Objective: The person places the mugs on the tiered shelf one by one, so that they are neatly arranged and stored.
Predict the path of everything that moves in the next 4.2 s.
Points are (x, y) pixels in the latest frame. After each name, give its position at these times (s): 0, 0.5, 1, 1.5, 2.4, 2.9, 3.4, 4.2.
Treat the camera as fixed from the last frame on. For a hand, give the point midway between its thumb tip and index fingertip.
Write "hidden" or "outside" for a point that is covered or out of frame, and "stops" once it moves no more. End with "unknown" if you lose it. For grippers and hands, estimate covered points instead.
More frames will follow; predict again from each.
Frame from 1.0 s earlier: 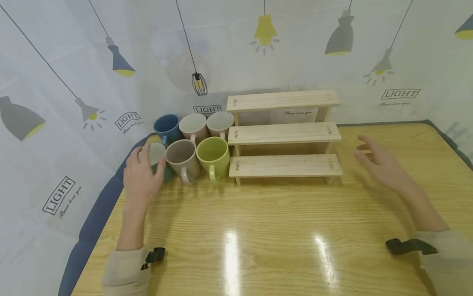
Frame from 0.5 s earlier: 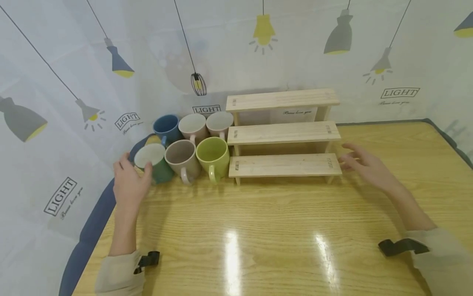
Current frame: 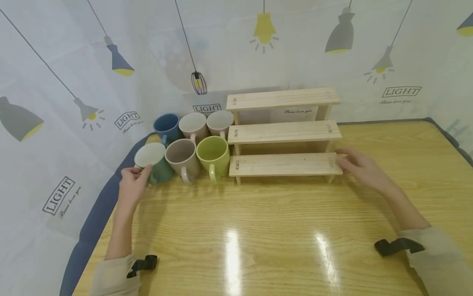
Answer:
teal mug with white interior: (154, 162) (154, 162) (154, 162) (151, 158) (157, 119) (192, 102) (224, 90) (299, 80)
left hand: (151, 166) (163, 176) (164, 176) (154, 170) (161, 139) (195, 125) (230, 111) (305, 96)

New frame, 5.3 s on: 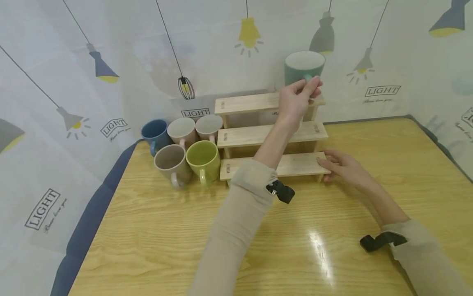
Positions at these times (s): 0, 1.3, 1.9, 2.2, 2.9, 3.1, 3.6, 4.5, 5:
left hand: (316, 84) (305, 89) (273, 99) (261, 110) (230, 131) (220, 135) (195, 148) (176, 171) (179, 181)

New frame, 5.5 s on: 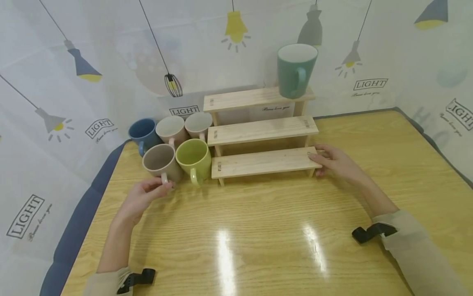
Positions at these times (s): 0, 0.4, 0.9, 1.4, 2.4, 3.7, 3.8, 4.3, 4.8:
taupe mug: (163, 164) (163, 164) (163, 164) (161, 163) (143, 146) (199, 102) (206, 97) (226, 81) (239, 77)
left hand: (176, 183) (178, 183) (176, 182) (168, 181) (153, 169) (208, 126) (214, 122) (235, 103) (249, 95)

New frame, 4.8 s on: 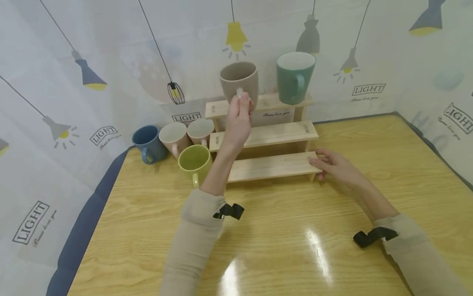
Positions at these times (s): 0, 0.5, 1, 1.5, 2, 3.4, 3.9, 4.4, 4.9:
left hand: (249, 101) (256, 97) (256, 97) (256, 97) (250, 96) (218, 128) (207, 142) (195, 153) (188, 166)

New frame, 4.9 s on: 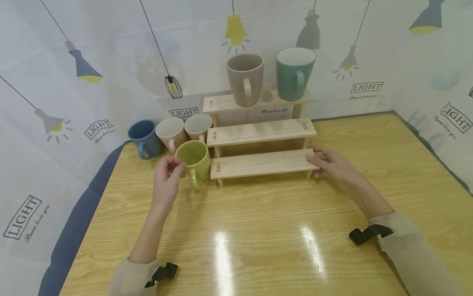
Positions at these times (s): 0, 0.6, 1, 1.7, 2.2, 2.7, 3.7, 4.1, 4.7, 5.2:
lime green mug: (194, 161) (194, 161) (194, 161) (195, 160) (195, 160) (193, 160) (186, 144) (200, 139) (236, 134) (264, 133)
left hand: (185, 163) (195, 173) (202, 178) (203, 175) (202, 173) (195, 173) (190, 163) (205, 158) (241, 155) (270, 153)

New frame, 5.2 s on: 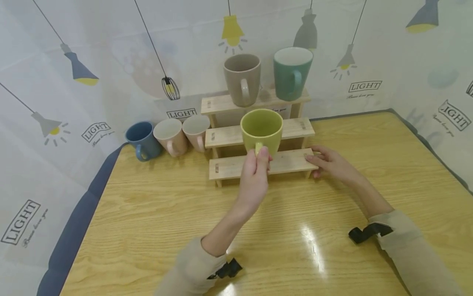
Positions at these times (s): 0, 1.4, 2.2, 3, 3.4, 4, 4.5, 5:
lime green mug: (262, 133) (272, 114) stops
left hand: (268, 154) (283, 132) (282, 128) (279, 128) (272, 131) (251, 138) (225, 141) (195, 142)

